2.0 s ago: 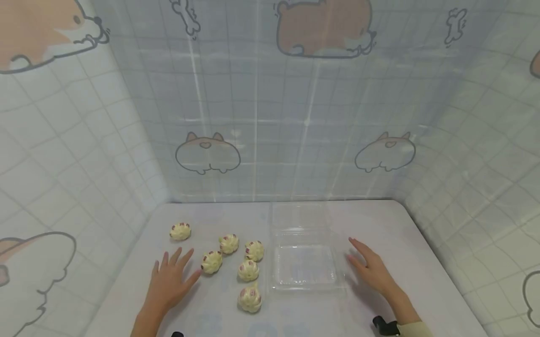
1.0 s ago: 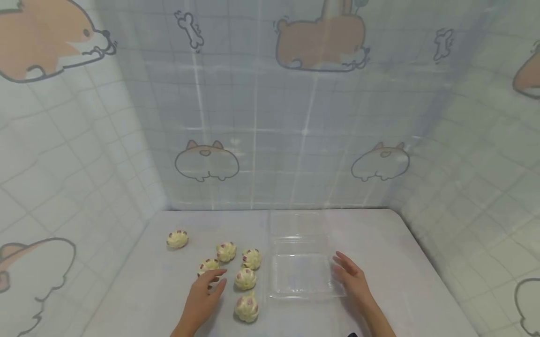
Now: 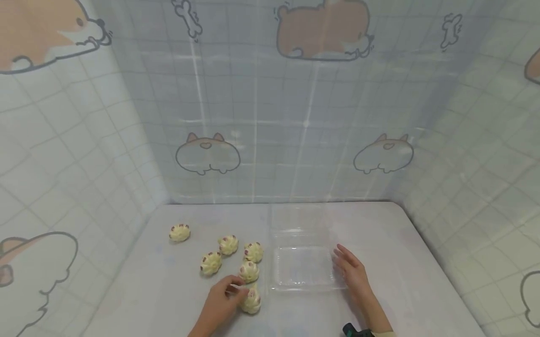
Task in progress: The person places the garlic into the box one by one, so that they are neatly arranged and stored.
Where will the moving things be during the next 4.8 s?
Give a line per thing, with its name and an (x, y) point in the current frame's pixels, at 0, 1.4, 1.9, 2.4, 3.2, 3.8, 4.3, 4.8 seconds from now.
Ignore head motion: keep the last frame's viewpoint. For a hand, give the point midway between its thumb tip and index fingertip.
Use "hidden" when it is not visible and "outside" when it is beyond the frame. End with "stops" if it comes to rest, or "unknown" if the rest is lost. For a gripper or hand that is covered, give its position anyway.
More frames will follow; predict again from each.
white garlic bulb: (251, 301) (252, 283) (261, 267) (293, 254) (316, 249) (323, 246) (327, 246) (328, 249)
left hand: (238, 288) (244, 279) (257, 258) (289, 247) (314, 242) (321, 239) (325, 238) (326, 240)

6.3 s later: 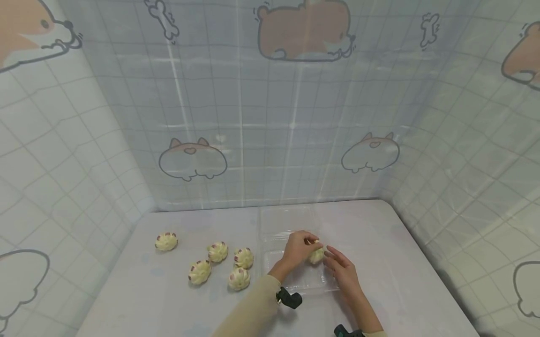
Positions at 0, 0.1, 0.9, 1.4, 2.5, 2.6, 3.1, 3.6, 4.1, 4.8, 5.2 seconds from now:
left hand: (314, 245) (314, 246) (315, 243) (308, 232) (208, 241) (197, 246) (175, 268) (182, 275) (189, 274) (189, 274) (191, 279)

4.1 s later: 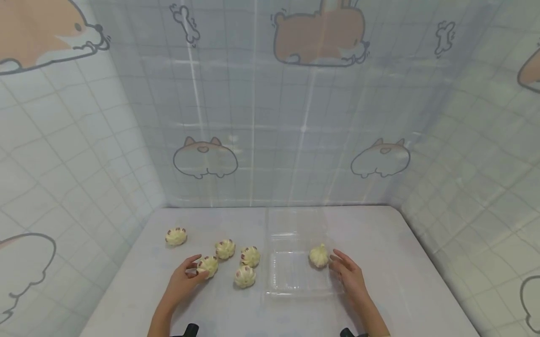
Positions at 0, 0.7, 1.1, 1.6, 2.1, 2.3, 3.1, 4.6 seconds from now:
white garlic bulb: (208, 267) (206, 267) (208, 268) (210, 279) (212, 279) (211, 277) (210, 276) (273, 266)
left hand: (196, 266) (196, 267) (198, 272) (199, 280) (202, 272) (201, 273) (198, 270) (263, 259)

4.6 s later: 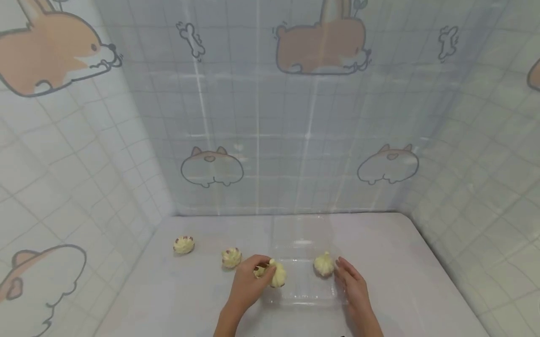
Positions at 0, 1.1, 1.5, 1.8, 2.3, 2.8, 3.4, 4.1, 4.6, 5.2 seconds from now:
white garlic bulb: (277, 274) (310, 283) (317, 284) (323, 284) (327, 284) stops
left hand: (267, 267) (302, 276) (310, 277) (314, 277) (320, 277) stops

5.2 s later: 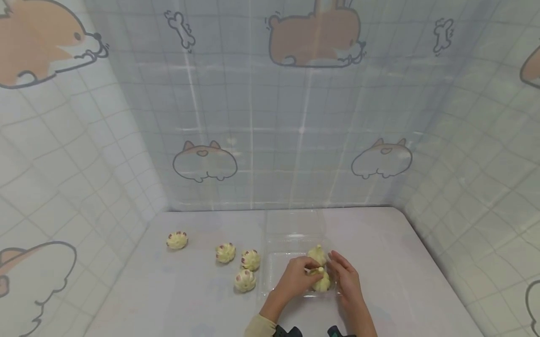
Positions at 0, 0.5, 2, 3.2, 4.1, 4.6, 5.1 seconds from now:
white garlic bulb: (245, 280) (245, 280) (245, 280) (247, 285) (250, 290) (249, 270) (263, 253)
left hand: (316, 273) (308, 269) (228, 273) (238, 289) (243, 281) (240, 263) (255, 246)

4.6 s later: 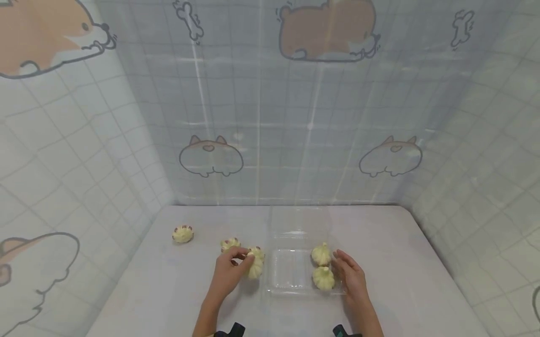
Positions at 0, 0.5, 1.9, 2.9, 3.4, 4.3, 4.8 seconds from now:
white garlic bulb: (254, 266) (269, 249) (297, 248) (304, 251) (304, 252) (304, 255) (305, 257)
left hand: (245, 258) (261, 242) (290, 240) (297, 244) (298, 245) (299, 248) (299, 249)

